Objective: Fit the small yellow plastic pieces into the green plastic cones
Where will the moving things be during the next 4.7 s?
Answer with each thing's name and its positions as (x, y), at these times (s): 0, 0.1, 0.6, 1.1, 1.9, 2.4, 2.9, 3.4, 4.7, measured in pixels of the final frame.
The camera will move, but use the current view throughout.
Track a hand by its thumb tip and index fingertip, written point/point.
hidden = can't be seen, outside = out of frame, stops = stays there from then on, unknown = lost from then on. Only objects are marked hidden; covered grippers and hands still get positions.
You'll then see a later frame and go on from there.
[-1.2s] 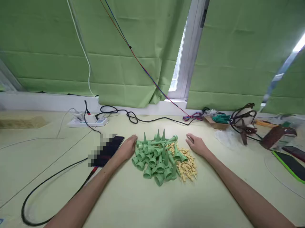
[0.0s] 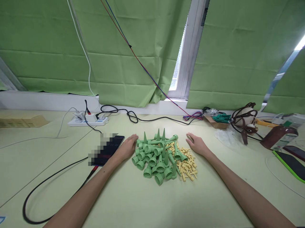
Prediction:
green plastic cone: (155, 142) (155, 142) (155, 142) (155, 142) (155, 142) (155, 142) (155, 142) (155, 142) (162, 141)
left hand: (136, 142)/(140, 137) (136, 141)/(139, 137) (136, 142)/(140, 138) (136, 141)/(139, 137) (135, 141)/(140, 137) (134, 136)/(138, 135) (146, 146)/(151, 145) (149, 150)/(154, 150) (163, 143)/(167, 142)
right hand: (187, 139)/(186, 135) (187, 139)/(185, 134) (187, 139)/(185, 135) (187, 139)/(185, 135) (187, 139)/(185, 135) (187, 133)/(184, 133) (167, 136)/(171, 145) (165, 144)/(161, 145) (180, 138)/(177, 138)

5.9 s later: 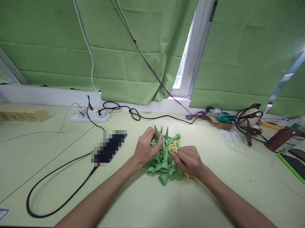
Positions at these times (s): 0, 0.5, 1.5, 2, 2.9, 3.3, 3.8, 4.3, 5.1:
green plastic cone: (157, 135) (158, 132) (159, 132) (160, 134) (161, 135) (163, 139) stops
small yellow plastic piece: hidden hidden hidden (171, 144) (173, 142) (172, 137) (171, 138) (171, 139) (170, 141)
left hand: (161, 136)/(160, 139) (163, 134)/(163, 136) (164, 135)/(164, 135) (165, 136)/(165, 137) (164, 138)/(165, 138) (165, 141)/(167, 140) (166, 142)/(169, 139) (167, 140)/(167, 141) (167, 141)/(169, 142)
right hand: (172, 153)/(182, 165) (177, 152)/(179, 161) (174, 145)/(169, 145) (175, 146)/(166, 146) (174, 144)/(171, 145) (175, 140)/(169, 136) (176, 140)/(172, 140) (175, 140)/(174, 141) (173, 142)/(172, 142)

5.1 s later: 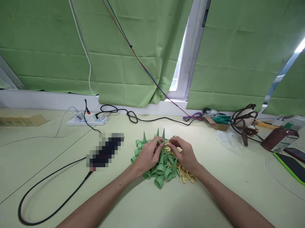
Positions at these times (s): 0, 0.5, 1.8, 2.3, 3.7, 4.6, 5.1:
green plastic cone: (160, 142) (161, 143) (164, 147) (165, 144) (168, 143) (168, 146) (165, 141)
small yellow plastic piece: (167, 144) (167, 143) (169, 145) (171, 143) (176, 145) (175, 144) (171, 144)
left hand: (163, 144)/(166, 144) (163, 146)/(167, 145) (166, 151)/(170, 148) (166, 154)/(171, 143) (166, 149)/(170, 148) (160, 145)/(168, 137) (163, 144)/(164, 151)
right hand: (170, 144)/(169, 144) (170, 144)/(166, 144) (170, 144)/(169, 149) (173, 140)/(175, 151) (177, 144)/(173, 147) (175, 144)/(173, 148) (174, 145)/(169, 146)

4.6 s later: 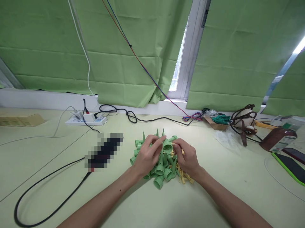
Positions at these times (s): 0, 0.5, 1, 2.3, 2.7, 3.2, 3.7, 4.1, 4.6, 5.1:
green plastic cone: (167, 146) (165, 141) (165, 139) (169, 149) (168, 149) (168, 144) (170, 145) (167, 148) (166, 141) (165, 138)
left hand: (159, 145)/(167, 138) (162, 144)/(163, 152) (166, 148)/(167, 148) (163, 144)/(165, 136) (167, 149)/(167, 148) (168, 153)/(169, 147) (165, 150)/(172, 144) (160, 144)/(165, 137) (166, 151)/(166, 144) (163, 147)/(166, 143)
right hand: (175, 145)/(172, 148) (174, 145)/(169, 147) (174, 144)/(171, 148) (177, 142)/(175, 147) (176, 143)/(173, 147) (176, 143)/(176, 153) (177, 144)/(178, 155) (175, 145)/(172, 150) (174, 145)/(170, 147) (173, 145)/(169, 145)

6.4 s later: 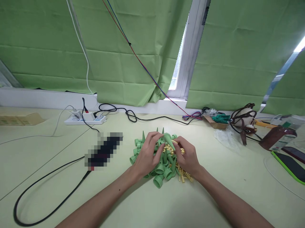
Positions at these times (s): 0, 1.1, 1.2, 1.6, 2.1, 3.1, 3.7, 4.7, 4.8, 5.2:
green plastic cone: (168, 140) (165, 146) (165, 146) (167, 141) (167, 140) (164, 144) (164, 139) stops
left hand: (162, 145)/(166, 136) (164, 145)/(165, 147) (164, 145)/(165, 146) (165, 148)/(167, 143) (163, 146)/(168, 142) (158, 143)/(165, 139) (161, 143)/(164, 144) (164, 147)/(167, 141) (165, 148)/(167, 141) (165, 149)/(168, 139)
right hand: (175, 143)/(172, 147) (172, 144)/(169, 145) (172, 144)/(169, 145) (174, 142)/(173, 149) (174, 143)/(173, 150) (171, 145)/(167, 147) (172, 144)/(167, 143) (172, 144)/(169, 147) stops

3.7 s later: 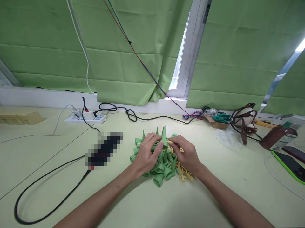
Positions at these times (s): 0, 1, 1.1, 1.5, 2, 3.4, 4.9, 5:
green plastic cone: (164, 139) (165, 138) (165, 138) (166, 138) (168, 141) (165, 147) (165, 139) (165, 139)
left hand: (161, 142)/(164, 143) (164, 147)/(167, 141) (165, 147)/(167, 140) (165, 148)/(168, 138) (164, 148)/(172, 139) (165, 146)/(165, 147) (163, 143)/(165, 145) (164, 144)/(165, 143)
right hand: (172, 143)/(167, 143) (172, 144)/(169, 147) (172, 144)/(169, 147) (172, 144)/(169, 147) (174, 142)/(174, 151) (173, 142)/(170, 146) stops

